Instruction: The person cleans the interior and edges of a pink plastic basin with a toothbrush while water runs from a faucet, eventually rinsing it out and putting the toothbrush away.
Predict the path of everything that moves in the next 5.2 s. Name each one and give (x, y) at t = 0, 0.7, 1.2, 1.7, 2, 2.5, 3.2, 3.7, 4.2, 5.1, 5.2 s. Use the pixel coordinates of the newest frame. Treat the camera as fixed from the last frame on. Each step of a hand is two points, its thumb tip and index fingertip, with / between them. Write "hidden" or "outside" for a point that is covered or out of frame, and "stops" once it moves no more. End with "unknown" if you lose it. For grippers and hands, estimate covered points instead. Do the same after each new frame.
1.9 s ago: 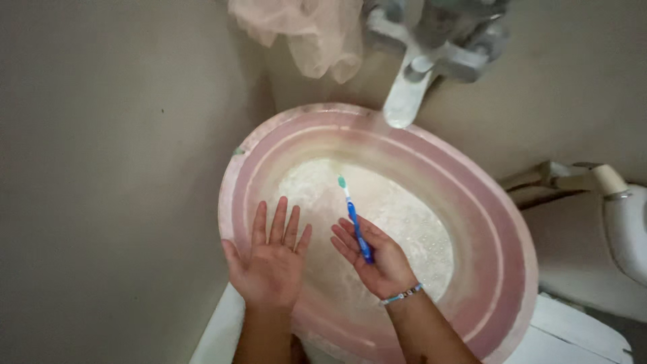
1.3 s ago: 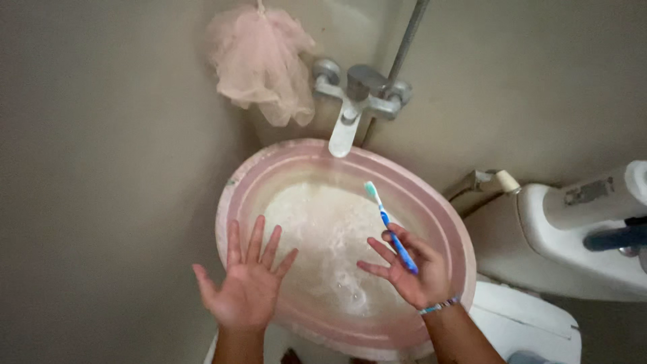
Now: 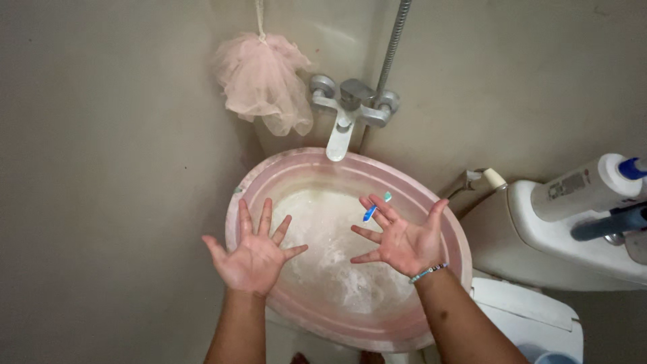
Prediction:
blue and white toothbrush: (376, 207) (387, 206) (391, 198) (385, 198) (374, 214) (325, 233) (287, 227) (278, 238) (285, 227) (283, 243) (291, 229)
left hand: (203, 243)/(244, 205) (204, 247)/(246, 211) (190, 230)/(234, 189) (183, 225)/(227, 184) (179, 239)/(223, 198) (182, 248)/(218, 215) (248, 234)/(255, 227) (257, 238)/(261, 229) stops
right hand: (448, 197)/(362, 195) (458, 201)/(375, 195) (460, 187)/(377, 184) (444, 189)/(379, 192) (387, 211)/(369, 210) (324, 243)/(325, 232) (284, 229)/(282, 227) (280, 235)/(276, 235) (278, 236)/(278, 238) (284, 257)/(287, 257) (288, 248)/(291, 248)

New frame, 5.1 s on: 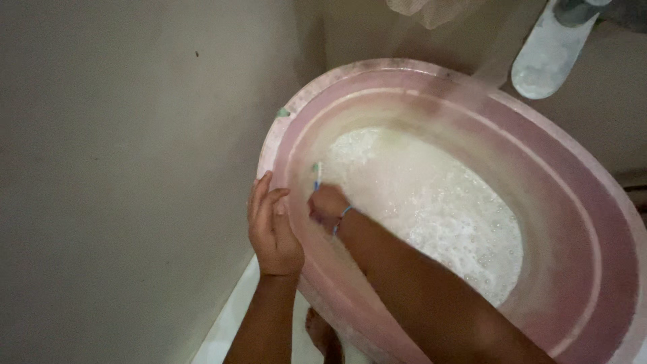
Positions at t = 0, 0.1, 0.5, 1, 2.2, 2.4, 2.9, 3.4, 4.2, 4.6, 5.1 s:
blue and white toothbrush: (316, 191) (331, 175) (356, 188) (314, 188) (314, 209) (314, 212) (312, 216) (312, 214) (309, 172) (332, 161) (330, 147)
right hand: (313, 210)/(317, 210) (322, 200)/(325, 202) (349, 203)/(351, 206) (312, 201)/(307, 197) (313, 213)/(305, 211) (311, 215)/(308, 215) (313, 224)/(306, 211) (313, 226)/(309, 212) (306, 190)/(309, 176) (325, 167)/(326, 168) (325, 149)/(321, 149)

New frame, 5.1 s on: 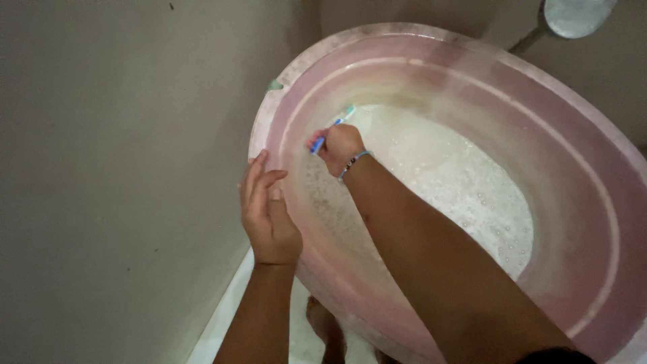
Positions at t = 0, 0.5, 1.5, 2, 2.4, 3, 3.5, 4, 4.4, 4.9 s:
blue and white toothbrush: (332, 129) (327, 126) (323, 120) (326, 122) (339, 123) (327, 120) (316, 128) (324, 117) (313, 133) (318, 135)
left hand: (271, 189)/(287, 178) (275, 196)/(280, 168) (192, 175)/(221, 136) (178, 184)/(220, 136) (142, 190)/(172, 123) (146, 198)/(183, 130) (150, 194)/(188, 128) (155, 197)/(192, 132) (158, 198)/(192, 132) (160, 200)/(194, 134)
right hand: (326, 131)/(322, 131) (319, 125)/(314, 128) (319, 117)/(313, 121) (322, 116)/(317, 122) (343, 119)/(334, 119) (318, 117)/(311, 125) (310, 131)/(305, 133) (316, 119)/(314, 123) (304, 131)/(304, 139) (309, 133)/(308, 140)

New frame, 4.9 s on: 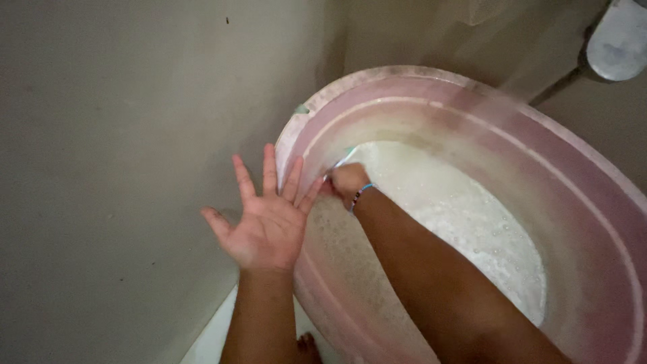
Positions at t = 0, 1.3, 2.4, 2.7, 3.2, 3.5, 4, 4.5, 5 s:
blue and white toothbrush: (337, 167) (411, 199) outside (635, 304) (589, 222) (569, 130) (577, 166) hidden hidden
left hand: (198, 212)/(236, 153) (210, 212)/(246, 159) (132, 227)/(231, 192) (174, 204)/(266, 195) (194, 246)/(258, 242) (165, 300)/(214, 292) (207, 337)/(248, 312) (217, 351)/(264, 319) outside/(252, 360)
right hand: (328, 165)/(326, 171) (406, 210)/(406, 212) outside/(637, 339) outside/(606, 332) (615, 238)/(565, 244) (590, 136)/(556, 152) (579, 158)/(567, 170) unknown

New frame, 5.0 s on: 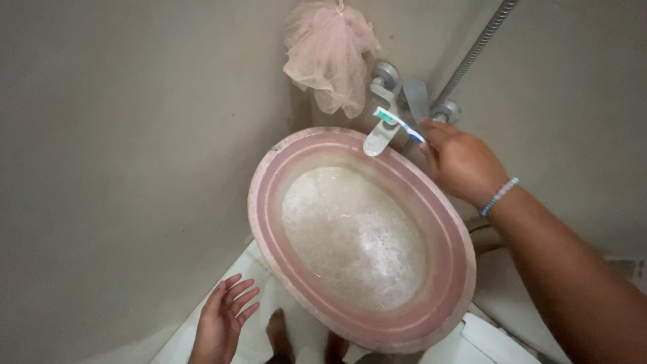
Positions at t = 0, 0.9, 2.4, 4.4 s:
blue and white toothbrush: (410, 131) (335, 234) outside outside
metal faucet lever: (417, 100) (405, 107) stops
left hand: (221, 283)/(241, 277) (156, 355)/(179, 339) outside outside
right hand: (421, 147)/(423, 135) (342, 245)/(341, 246) outside unknown

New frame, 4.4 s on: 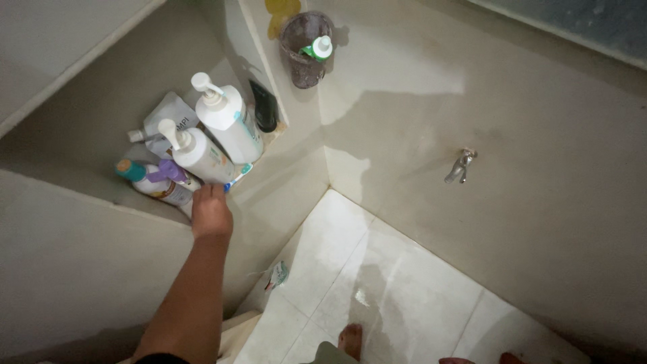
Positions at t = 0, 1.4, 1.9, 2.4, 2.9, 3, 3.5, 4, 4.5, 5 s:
left hand: (218, 201)/(220, 189) outside outside (560, 347)/(533, 343) (441, 311)/(423, 309) (419, 307)/(403, 304) (404, 305)/(393, 306) (400, 304)/(384, 304) (406, 309)/(391, 307) (423, 324)/(407, 317)

